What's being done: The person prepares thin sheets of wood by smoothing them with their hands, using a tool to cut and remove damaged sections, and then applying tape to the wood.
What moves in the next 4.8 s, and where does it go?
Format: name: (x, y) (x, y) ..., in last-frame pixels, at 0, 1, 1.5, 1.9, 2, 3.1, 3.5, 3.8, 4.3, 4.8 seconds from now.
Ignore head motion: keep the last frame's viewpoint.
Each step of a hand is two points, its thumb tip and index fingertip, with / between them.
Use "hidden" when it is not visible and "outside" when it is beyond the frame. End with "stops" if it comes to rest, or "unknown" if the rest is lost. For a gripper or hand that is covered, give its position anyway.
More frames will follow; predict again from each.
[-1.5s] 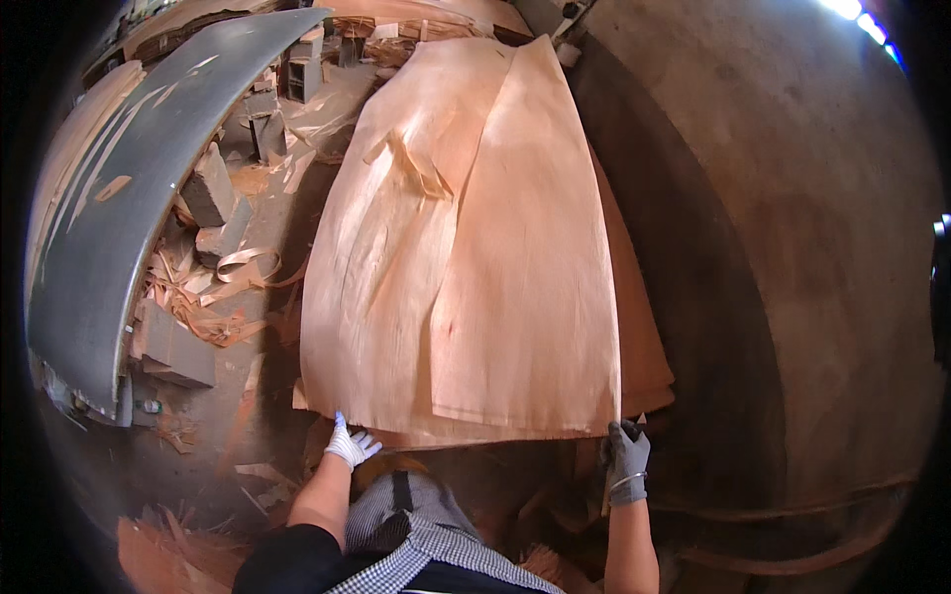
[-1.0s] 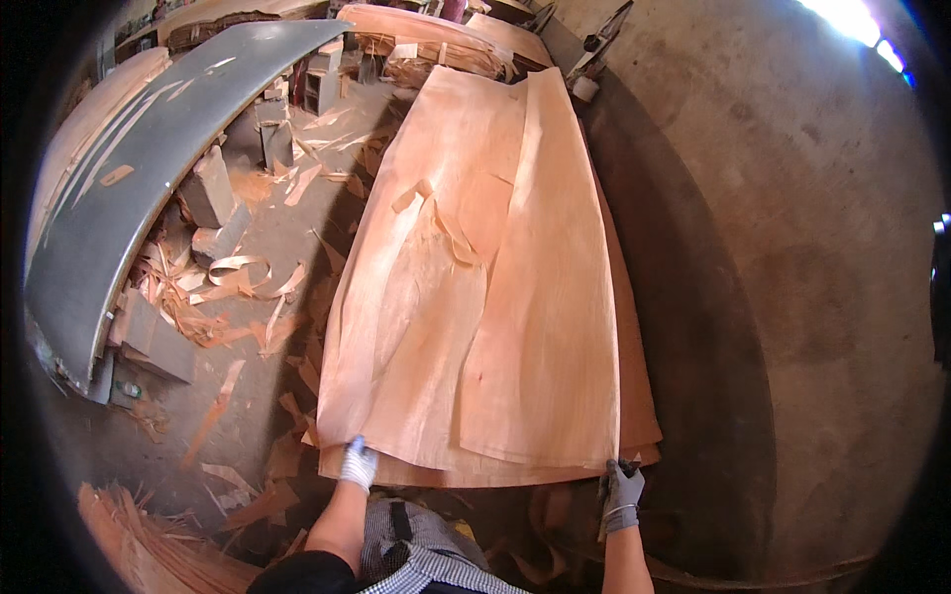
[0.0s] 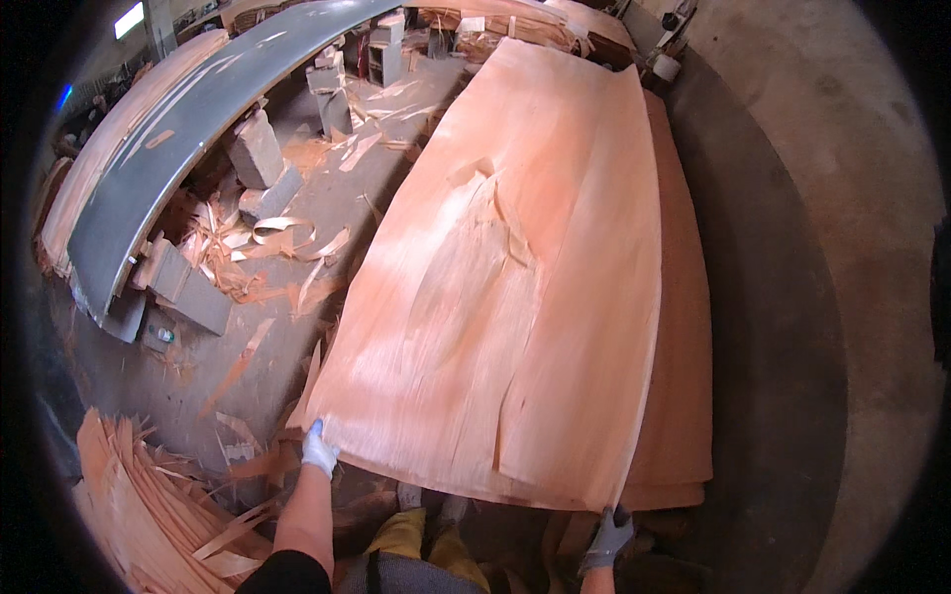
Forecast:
large thin wood veneer sheet: (508, 267) (505, 314) (480, 341) (475, 353) (477, 352) (543, 274) (561, 290) (563, 301) (578, 316) (567, 293)
long bamboo stick: hidden hidden hidden hidden hidden hidden (638, 514) (627, 514) (655, 510) (694, 349)
left hand: (319, 419)/(326, 419) (346, 414)/(353, 422) (335, 419)/(336, 422) (330, 416)/(332, 419) (331, 416)/(334, 418) (440, 456)/(435, 445) (436, 454)/(424, 447) (433, 449)/(418, 441) (429, 450)/(411, 432) (438, 405)/(427, 407)
right hand: (609, 505)/(616, 502) (620, 476)/(622, 471) (621, 478)/(625, 472) (617, 483)/(622, 478) (616, 482)/(623, 477) (609, 504)/(611, 501) (631, 525)/(641, 521) (622, 539)/(634, 539) (641, 553)/(650, 554) (666, 555)/(666, 557)

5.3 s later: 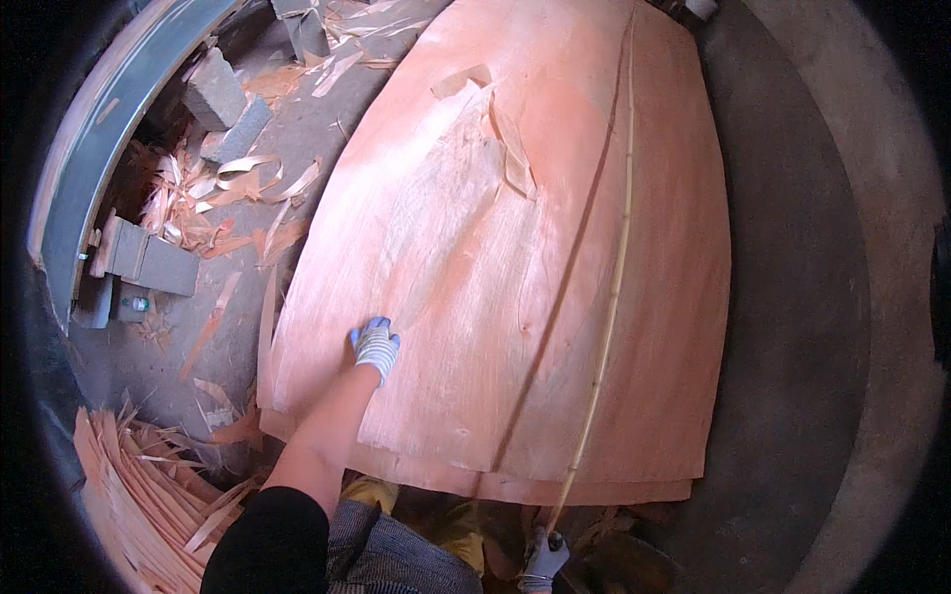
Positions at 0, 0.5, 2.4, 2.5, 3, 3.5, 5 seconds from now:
long bamboo stick: (623, 252) (613, 247) (596, 238) (596, 238) (596, 238) (596, 238) (617, 245)
torn curled veneer scrap: (495, 119) (495, 119) (462, 156) (450, 154) (215, 226) hidden hidden
small dark cutting knife: hidden hidden (527, 297) (519, 271) (543, 312) hidden hidden
left hand: (393, 336)/(382, 322) (391, 320)/(376, 294) (494, 212)/(496, 210) (495, 211)/(495, 210) (219, 303)/(215, 297) (237, 378)/(234, 381) (284, 384)/(265, 356)
right hand: (544, 529)/(544, 532) (525, 530)/(527, 535) (531, 259)/(529, 257) (530, 231)/(528, 228) (560, 279)/(555, 278) (530, 431)/(546, 427) (547, 505)/(550, 504)

